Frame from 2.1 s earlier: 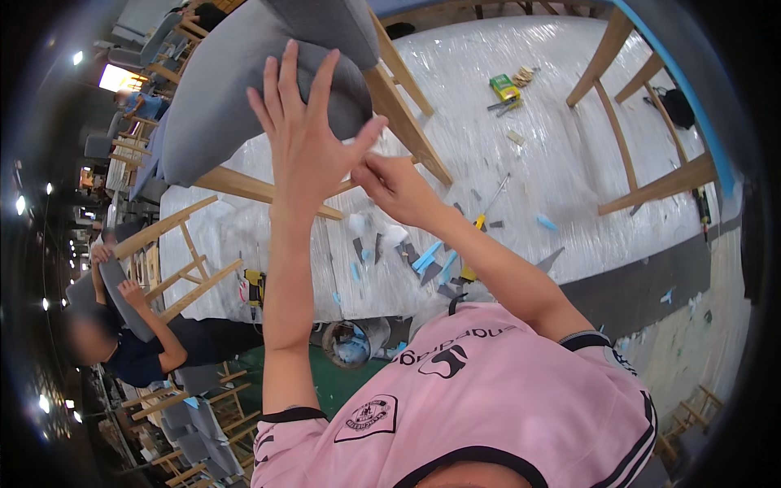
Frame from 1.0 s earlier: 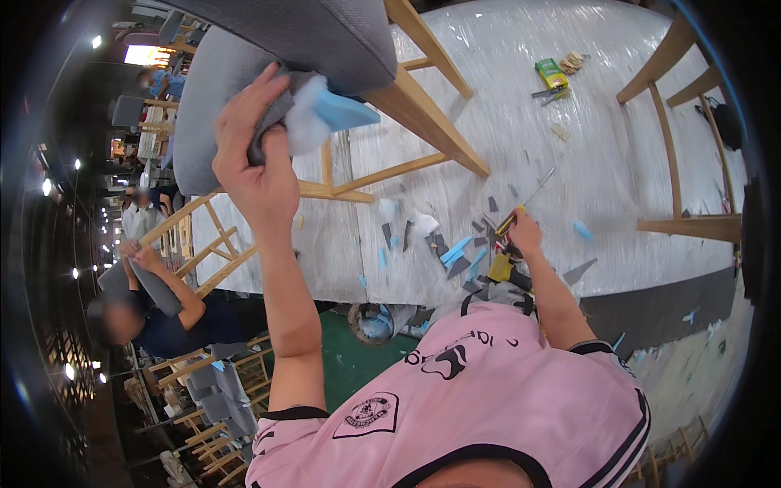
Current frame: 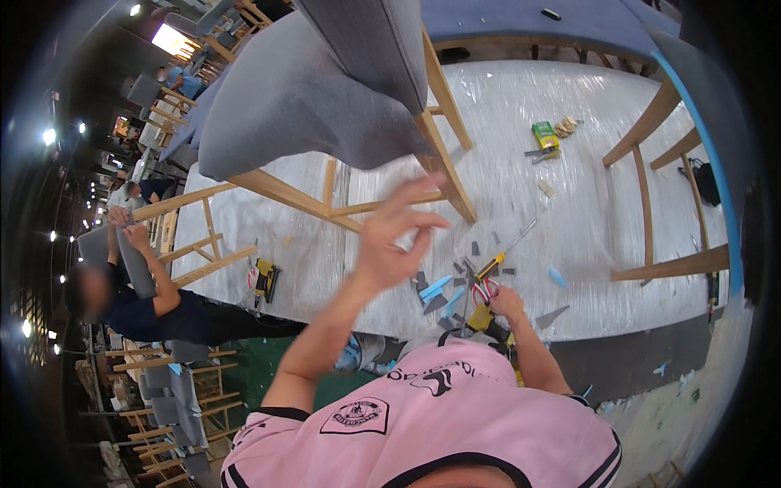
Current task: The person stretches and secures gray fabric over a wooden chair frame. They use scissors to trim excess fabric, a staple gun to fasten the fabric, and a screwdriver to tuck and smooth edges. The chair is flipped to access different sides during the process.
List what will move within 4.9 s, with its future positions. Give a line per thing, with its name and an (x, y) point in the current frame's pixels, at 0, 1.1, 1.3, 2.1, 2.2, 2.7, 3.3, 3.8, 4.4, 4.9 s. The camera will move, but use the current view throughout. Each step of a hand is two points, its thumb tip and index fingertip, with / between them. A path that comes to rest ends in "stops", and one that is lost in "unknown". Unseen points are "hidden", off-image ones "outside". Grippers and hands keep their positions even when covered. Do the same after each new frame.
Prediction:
red and white scissors: (481, 287) (495, 254) (485, 266) (421, 167) (417, 160) (409, 149) (468, 231) (473, 236) (434, 192) (433, 180)
gray fabric chair seat cover: (305, 110) (278, 116) (284, 121) (280, 117) (281, 118) (283, 121) (295, 113) (268, 123) (340, 114) (338, 124)
left hand: (430, 231)/(442, 225) (355, 99)/(344, 106) (357, 96)/(352, 105) (352, 104)/(365, 125) (354, 106)/(364, 124) (359, 108)/(370, 133) (350, 186)/(375, 172) (407, 200)/(424, 155) (444, 152)/(450, 139) (464, 149)/(473, 138)
right hand: (492, 299)/(496, 297) (497, 260)/(507, 252) (489, 274)/(501, 259) (417, 169)/(404, 177) (415, 163)/(402, 173) (399, 153)/(392, 161) (459, 227)/(452, 229) (452, 240)/(461, 211) (413, 195)/(434, 161) (411, 172)/(428, 165)

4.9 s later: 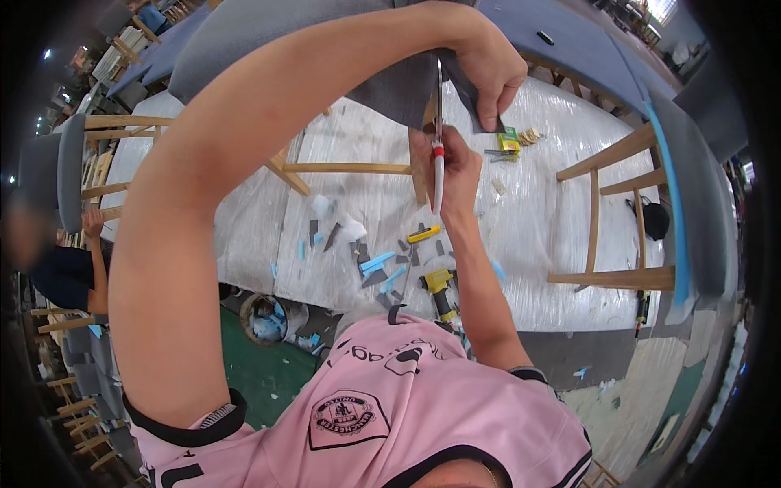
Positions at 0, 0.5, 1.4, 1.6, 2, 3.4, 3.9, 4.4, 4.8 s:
red and white scissors: (438, 146) (435, 159) (473, 237) (476, 246) (472, 260) stops
gray fabric chair seat cover: (354, 67) (300, 43) (314, 43) (314, 43) (299, 35) (310, 37) (303, 27) (311, 49) (307, 47)
small gray fabric offcut: (470, 100) (463, 134) (525, 221) (503, 298) stops
left hand: (475, 125)/(478, 120) (475, 145)/(471, 133) (505, 219)/(516, 195) (446, 178)/(438, 132) (400, 60)/(389, 53) (387, 160)/(395, 157) (370, 97)/(395, 89) (399, 101)/(406, 100) (386, 102)/(402, 106)
right hand: (410, 135)/(423, 134) (412, 139)/(413, 144) (442, 194)/(444, 182) (467, 247)/(477, 237) (452, 181)/(467, 151) (429, 111)/(441, 109) (419, 88)/(409, 108) (416, 101)/(412, 122) (410, 111)/(413, 136)

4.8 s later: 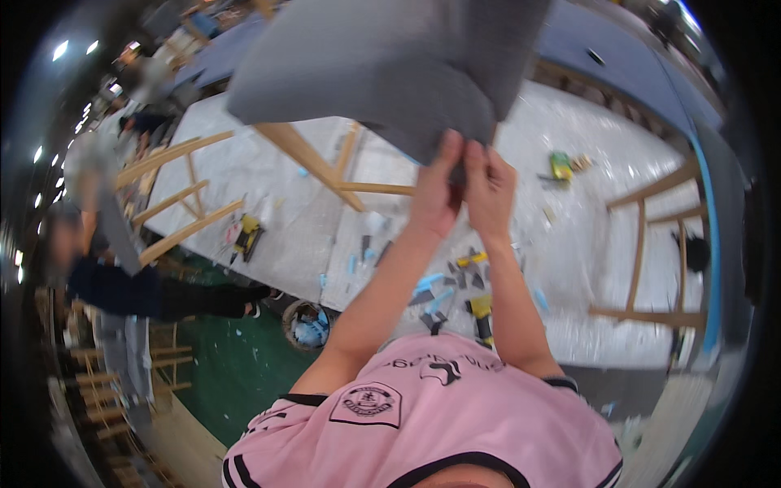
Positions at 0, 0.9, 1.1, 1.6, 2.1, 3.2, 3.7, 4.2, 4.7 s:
gray fabric chair seat cover: (372, 73) (364, 69) (377, 69) (359, 63) (360, 60) (342, 74) (363, 70) (354, 88) (373, 71)
left hand: (449, 135)/(464, 137) (440, 124)/(453, 131) (435, 125)/(450, 126) (446, 83)/(423, 39) (444, 69)/(432, 37) (442, 62)/(433, 27) (480, 102)/(459, 13) (460, 73)/(435, 12) (469, 117)/(460, 13)
right hand: (472, 145)/(473, 169) (454, 143)/(439, 162) (436, 153)/(438, 165) (427, 151)/(414, 185) (424, 151)/(416, 190) (419, 152)/(416, 190) (452, 165)/(454, 192) (453, 163)/(447, 193) (461, 159)/(467, 181)

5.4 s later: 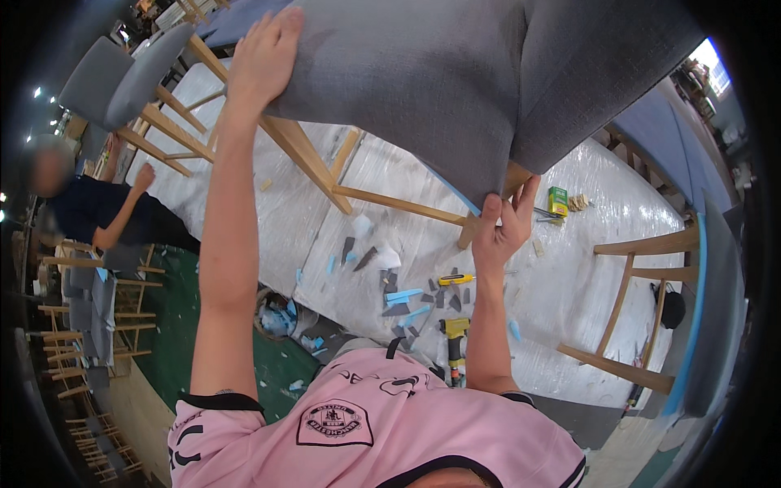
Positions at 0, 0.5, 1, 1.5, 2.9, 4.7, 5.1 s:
gray fabric chair seat cover: (403, 79) (434, 128) (453, 112) (416, 104) (457, 128) (498, 167) (346, 98)
left hand: (317, 22)/(302, 10) (475, 40)/(447, 29) (448, 58)/(437, 51) (509, 122)/(506, 54) (504, 60)/outside (483, 135)/(536, 80) unknown
right hand: (494, 195)/(493, 210) (489, 195)/(485, 211) (503, 190)/(496, 198) (494, 193)/(493, 204) (498, 200)/(496, 212) (508, 184)/(491, 186) (526, 133)/(518, 134)

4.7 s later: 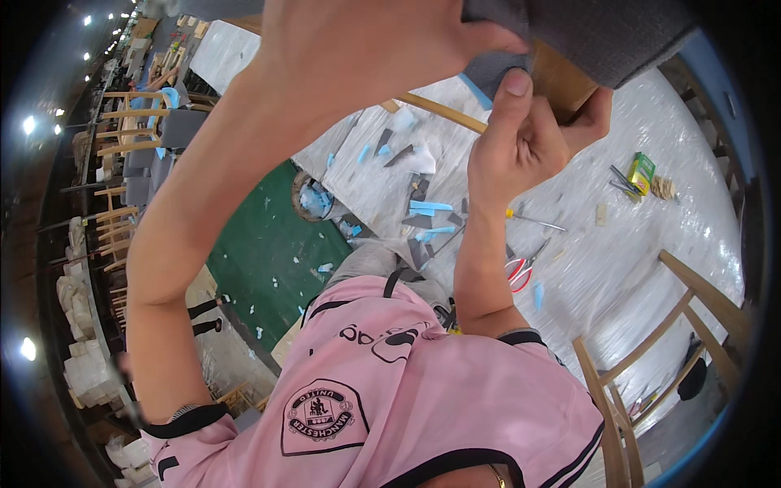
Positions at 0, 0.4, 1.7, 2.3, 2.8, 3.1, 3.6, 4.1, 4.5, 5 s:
yellow and black pneumatic staple gun: (448, 308) (448, 308) (478, 273) (571, 272) hidden hidden hidden hidden (573, 222) (471, 276)
gray fabric chair seat cover: (488, 43) outside hidden hidden hidden hidden hidden hidden hidden outside
right hand: (516, 79)/(499, 81) (571, 11)/(564, 16) (481, 278)/(470, 270) (566, 263)/(583, 250) outside outside outside outside (521, 180)/(543, 194) (468, 262)/(463, 261)

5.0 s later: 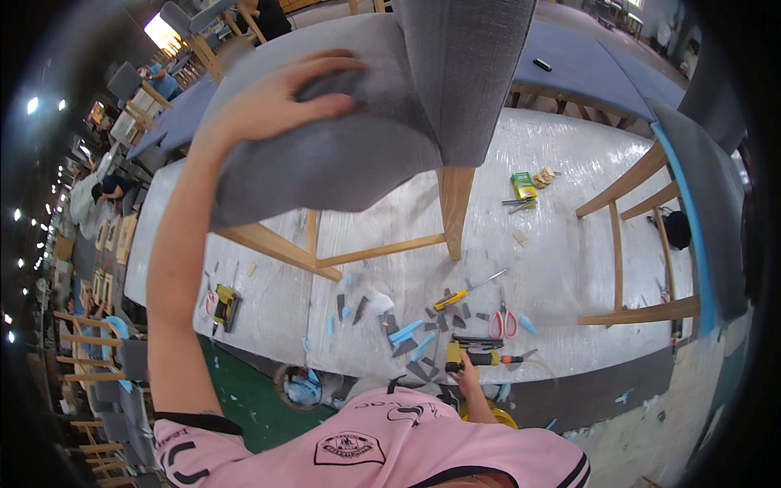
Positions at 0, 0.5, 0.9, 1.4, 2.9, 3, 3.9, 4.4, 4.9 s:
yellow-handled screwdriver: (456, 296) (456, 296) (456, 297) (399, 308) (495, 376) (503, 379) (530, 349) (551, 326) (503, 254)
gray fabric chair seat cover: (323, 134) (311, 166) (298, 193) (315, 171) (315, 171) (315, 171) (315, 171) (315, 171) (331, 146)
tuft of white stuffing: (381, 301) (381, 301) (381, 301) (379, 304) (451, 362) (457, 365) (474, 325) (518, 311) (466, 237)
left hand: (343, 108)/(349, 62) (183, 185)/(195, 155) (217, 132)/(221, 106) (289, 308)/(293, 303) (405, 335)/(404, 329) (397, 330)/(395, 323) (449, 288)/(439, 290) (407, 285)/(407, 272) (399, 195)/(412, 180)
right hand: (463, 353)/(458, 357) (451, 356)/(455, 372) (448, 299)/(457, 294) (394, 307)/(400, 311) (456, 360)/(454, 369) (460, 363)/(458, 372) (482, 329)/(478, 332) (510, 307)/(509, 302) (456, 229)/(455, 219)

